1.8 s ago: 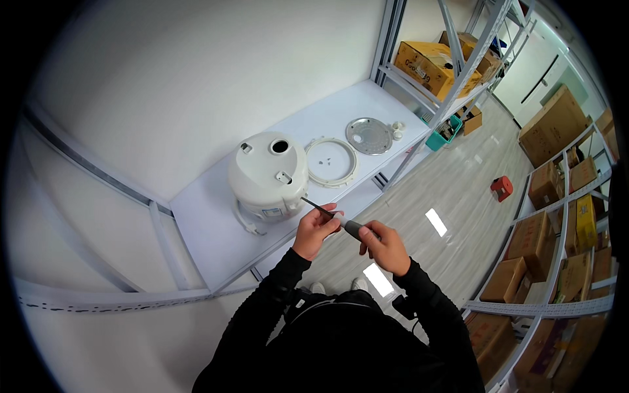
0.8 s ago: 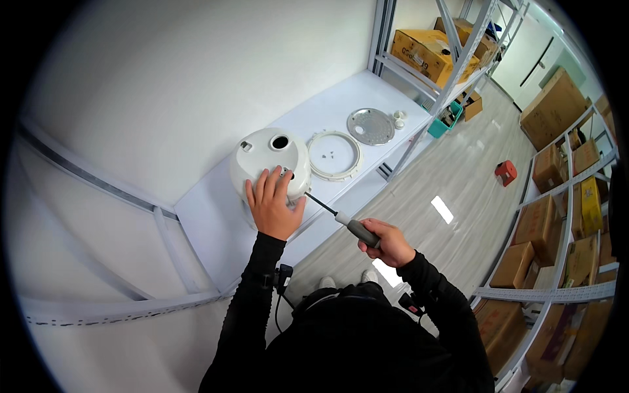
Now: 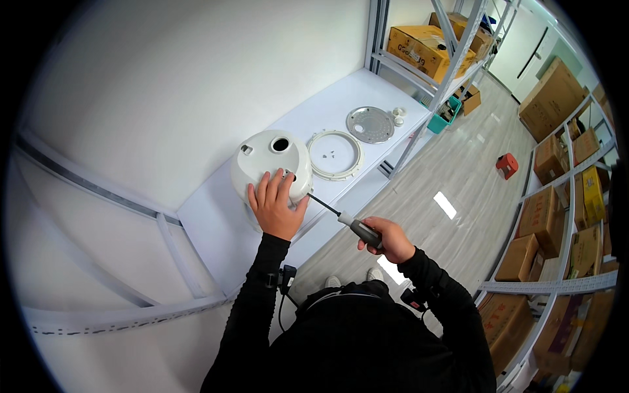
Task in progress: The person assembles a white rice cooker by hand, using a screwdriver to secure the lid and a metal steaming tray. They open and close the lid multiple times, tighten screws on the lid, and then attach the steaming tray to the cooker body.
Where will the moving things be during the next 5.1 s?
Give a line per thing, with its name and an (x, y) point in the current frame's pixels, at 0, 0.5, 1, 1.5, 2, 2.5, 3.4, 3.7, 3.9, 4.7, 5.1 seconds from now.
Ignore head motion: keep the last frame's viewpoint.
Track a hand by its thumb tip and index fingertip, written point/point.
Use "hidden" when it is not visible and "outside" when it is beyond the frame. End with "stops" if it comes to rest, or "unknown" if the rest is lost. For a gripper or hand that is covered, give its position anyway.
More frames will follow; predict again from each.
grey-handled screwdriver: (349, 221) (351, 216) (349, 222) (349, 223) (352, 219) (351, 219) (378, 194) (381, 172) (364, 155) (307, 144) (306, 136)
curved white plastic handle: (255, 224) (255, 224) (255, 224) (255, 224) (255, 224) (255, 224) (255, 224) (255, 224) (255, 224) (253, 214) (243, 219)
right hand: (366, 225)/(358, 225) (369, 227)/(368, 219) (359, 240)/(362, 220) (364, 228)/(357, 225) (373, 222)/(363, 221) (365, 233)/(366, 218) (384, 215)/(377, 199) (374, 189)/(372, 178) (360, 176)/(357, 171) (303, 157)/(303, 146) (301, 149)/(306, 143)

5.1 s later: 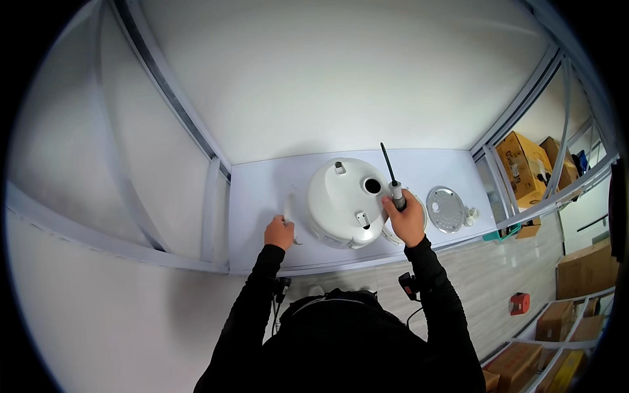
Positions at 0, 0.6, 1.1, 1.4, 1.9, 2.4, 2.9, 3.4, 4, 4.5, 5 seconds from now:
grey-handled screwdriver: (396, 191) (400, 188) (425, 205) (410, 229) (401, 201) (375, 214) (370, 215) (373, 220) (375, 215) (375, 217) (381, 218)
white rice cooker lid: (348, 196) (348, 196) (348, 196) (348, 196) (348, 196) (348, 195) (349, 192) (353, 191) (355, 187) stops
curved white plastic handle: (289, 214) (315, 194) (407, 225) (397, 218) (386, 177) (358, 182) (360, 176) (364, 177) (366, 175) (365, 177) (366, 180)
left hand: (289, 222)/(283, 220) (311, 215)/(295, 200) (371, 232)/(376, 214) (368, 217)/(363, 192) (317, 192)/(299, 172) (331, 197)/(316, 166) (335, 199)/(315, 157) (339, 203)/(323, 159) (342, 205)/(324, 157) (343, 205)/(323, 156) (346, 208)/(326, 155)
right hand: (385, 199)/(391, 196) (391, 197)/(393, 187) (417, 220)/(410, 202) (411, 240)/(399, 217) (398, 211)/(396, 184) (372, 223)/(375, 193) (369, 227)/(375, 196) (373, 229)/(378, 198) (374, 227)/(380, 197) (371, 226)/(378, 198) (367, 229)/(379, 199)

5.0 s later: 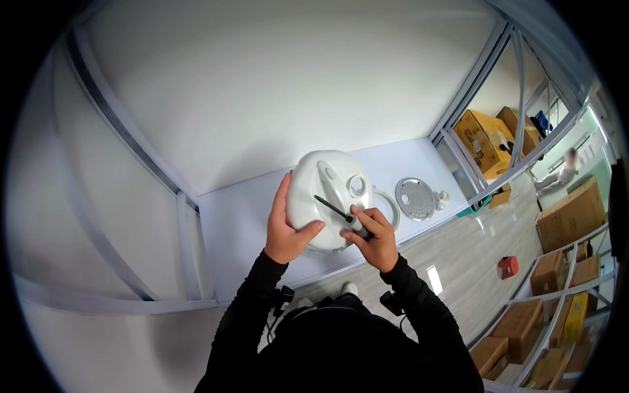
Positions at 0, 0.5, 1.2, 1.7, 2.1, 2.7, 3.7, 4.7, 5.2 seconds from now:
grey-handled screwdriver: (356, 224) (374, 208) (378, 209) (364, 230) (357, 249) (312, 268) (337, 247) (372, 218) (437, 211)
white rice cooker body: (325, 217) (325, 217) (325, 217) (325, 217) (325, 217) (325, 217) (306, 214) (308, 221) (308, 221)
white rice cooker lid: (328, 199) (328, 199) (317, 202) (302, 217) (294, 239) (253, 240) (238, 181) (263, 158) (263, 158)
curved white plastic handle: (334, 191) (336, 196) (318, 203) (298, 219) (286, 239) (230, 244) hidden hidden hidden
left hand: (320, 222)/(290, 174) (323, 226)/(288, 173) (293, 230)/(265, 169) (274, 248)/(243, 218) (281, 271)/(261, 261) (296, 267)/(258, 260) (252, 219)/(247, 207) (296, 243)/(287, 236) (380, 232)/(376, 228)
right hand: (344, 236)/(350, 206) (361, 220)/(369, 199) (364, 216)/(366, 207) (347, 248)/(345, 232) (339, 266)/(343, 257) (306, 280)/(302, 264) (334, 256)/(328, 244) (359, 228)/(360, 208) (435, 227)/(436, 203)

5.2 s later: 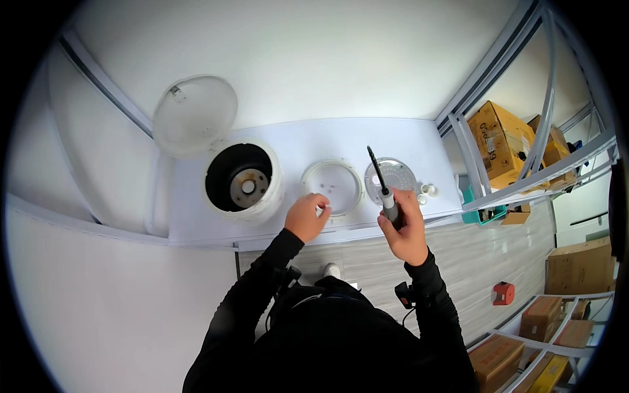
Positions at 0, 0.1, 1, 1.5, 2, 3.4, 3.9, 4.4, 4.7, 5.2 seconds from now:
grey-handled screwdriver: (388, 200) (398, 208) (407, 213) (394, 198) (387, 202) (366, 206) (272, 169) (244, 160) stops
small metal screw: hidden hidden hidden (337, 176) (322, 189) (294, 186) (218, 142) (203, 130) (206, 130) (211, 131)
left hand: (327, 209)/(325, 204) (327, 200)/(324, 196) (328, 190)/(326, 189) (334, 183)/(333, 180) (318, 192)/(321, 186) (287, 187)/(292, 182) (253, 165)/(261, 154) (241, 161)/(251, 151) stops
right hand: (383, 219)/(387, 190) (394, 226)/(398, 197) (409, 226)/(406, 202) (401, 213)/(397, 190) (398, 214)/(392, 195) (392, 225)/(386, 202) (290, 197)/(282, 179) (250, 183)/(248, 167) (249, 183)/(249, 167) (251, 178)/(262, 162)

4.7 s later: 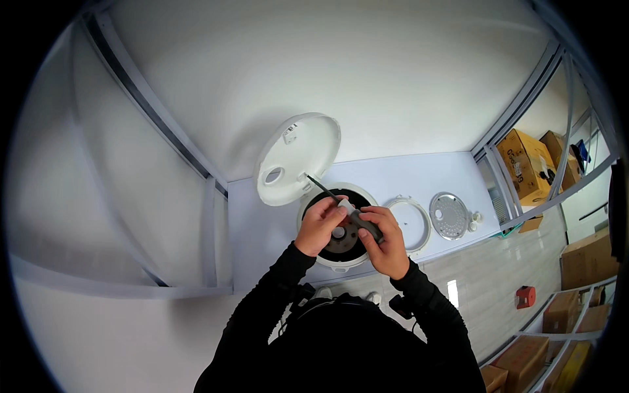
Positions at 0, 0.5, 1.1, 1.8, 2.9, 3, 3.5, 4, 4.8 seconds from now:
grey-handled screwdriver: (348, 208) (345, 207) (344, 207) (344, 208) (344, 208) (343, 208) (355, 212) (439, 214) (467, 217)
left hand: (340, 208)/(345, 198) (340, 212)/(343, 197) (341, 209)/(343, 194) (340, 208)/(342, 195) (340, 207)/(341, 194) (340, 208)/(341, 195) (334, 205)/(336, 189) (416, 231)/(414, 219) (389, 223)/(388, 224)
right hand: (362, 231)/(362, 216) (360, 226)/(363, 208) (370, 222)/(368, 215) (363, 225)/(365, 211) (358, 229)/(362, 213) (353, 235)/(361, 212) (370, 238)/(375, 214) (442, 230)/(445, 213) (472, 230)/(472, 216)

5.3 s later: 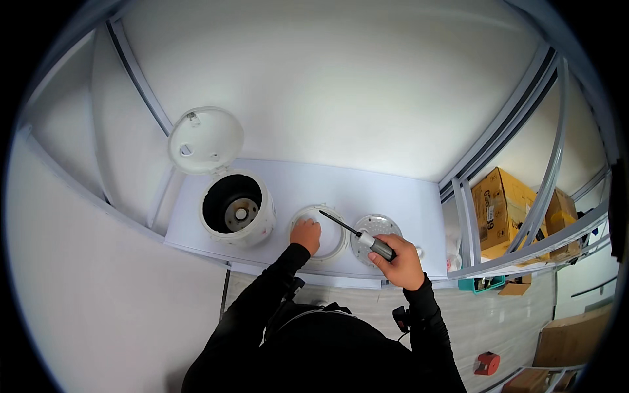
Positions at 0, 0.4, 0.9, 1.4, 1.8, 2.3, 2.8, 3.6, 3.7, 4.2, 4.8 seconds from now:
grey-handled screwdriver: (368, 240) (370, 239) (365, 239) (360, 242) (349, 241) (330, 239) (275, 202) (231, 162) (230, 161) (226, 159) (216, 155)
small metal screw: hidden (321, 208) (314, 209) (308, 217) (296, 216) (278, 210) (230, 171) (199, 126) (197, 126) (197, 125) (190, 124)
left hand: (318, 232)/(317, 232) (317, 213)/(317, 206) (306, 213)/(309, 208) (303, 217)/(307, 211) (291, 219)/(295, 210) (275, 212)/(279, 206) (242, 186)/(247, 175) (226, 161)/(238, 152) (225, 161)/(237, 152) (222, 160)/(234, 149) (218, 156)/(230, 142)
right hand: (371, 256)/(377, 240) (373, 254)/(378, 239) (367, 255)/(372, 235) (364, 257)/(367, 238) (355, 255)/(357, 233) (340, 259)/(336, 236) (288, 225)/(289, 202) (226, 184)/(232, 162) (224, 183)/(231, 161) (221, 179)/(231, 158) (207, 177)/(225, 158)

